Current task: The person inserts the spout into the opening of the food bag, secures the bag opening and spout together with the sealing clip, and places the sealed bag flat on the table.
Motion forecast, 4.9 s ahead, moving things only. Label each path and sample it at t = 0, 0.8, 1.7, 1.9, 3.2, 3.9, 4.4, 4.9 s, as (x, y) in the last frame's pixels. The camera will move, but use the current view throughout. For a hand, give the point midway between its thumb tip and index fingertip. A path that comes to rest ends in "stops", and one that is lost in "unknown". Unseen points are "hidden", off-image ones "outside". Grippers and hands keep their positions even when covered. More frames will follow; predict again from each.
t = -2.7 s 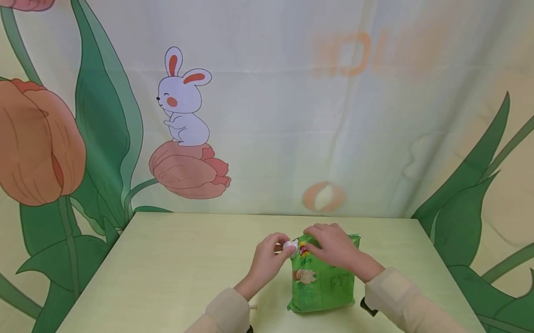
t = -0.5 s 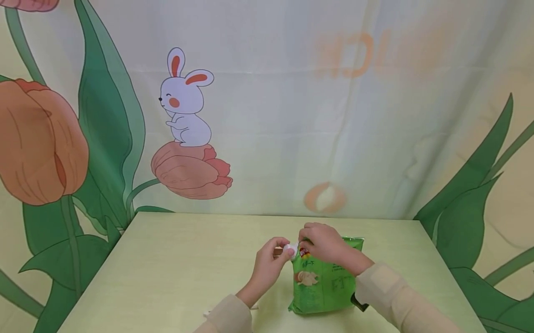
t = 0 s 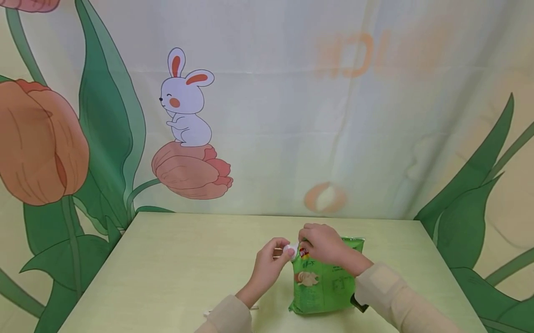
left hand: (283, 237) (285, 242) (287, 240) (289, 240) (285, 240) (285, 240) (282, 242) (267, 248)

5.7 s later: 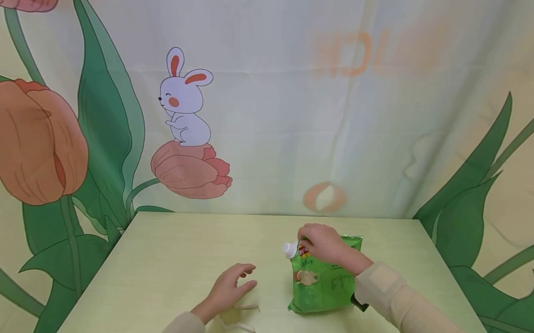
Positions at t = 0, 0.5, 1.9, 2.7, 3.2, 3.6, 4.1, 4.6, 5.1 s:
pale pink sealing clip: (233, 316) (233, 316) (233, 316) (233, 316) (231, 314) (231, 313) (234, 310) (239, 301) (243, 288)
left hand: (252, 262) (244, 267) (234, 290) (229, 298) (225, 300) (222, 304) (224, 301) (227, 293) (231, 284)

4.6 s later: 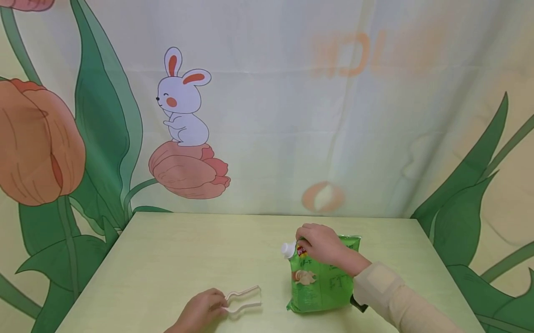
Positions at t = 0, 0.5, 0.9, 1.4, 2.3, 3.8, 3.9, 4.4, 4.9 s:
pale pink sealing clip: (237, 302) (241, 288) (246, 279) (254, 270) (262, 267) (284, 262) (285, 262) (288, 261) (290, 260)
left hand: (226, 294) (229, 284) (234, 275) (242, 268) (249, 267) (269, 260) (270, 259) (273, 258) (276, 256)

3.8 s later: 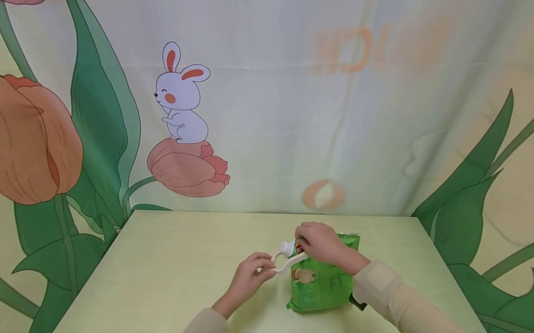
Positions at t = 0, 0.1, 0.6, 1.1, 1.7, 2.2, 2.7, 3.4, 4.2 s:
pale pink sealing clip: (285, 261) (285, 261) (289, 260) (291, 259) (292, 258) (294, 258) (294, 256) (295, 255) (299, 251)
left hand: (269, 259) (270, 258) (274, 257) (276, 255) (279, 252) (279, 252) (278, 246) (280, 240) (280, 239)

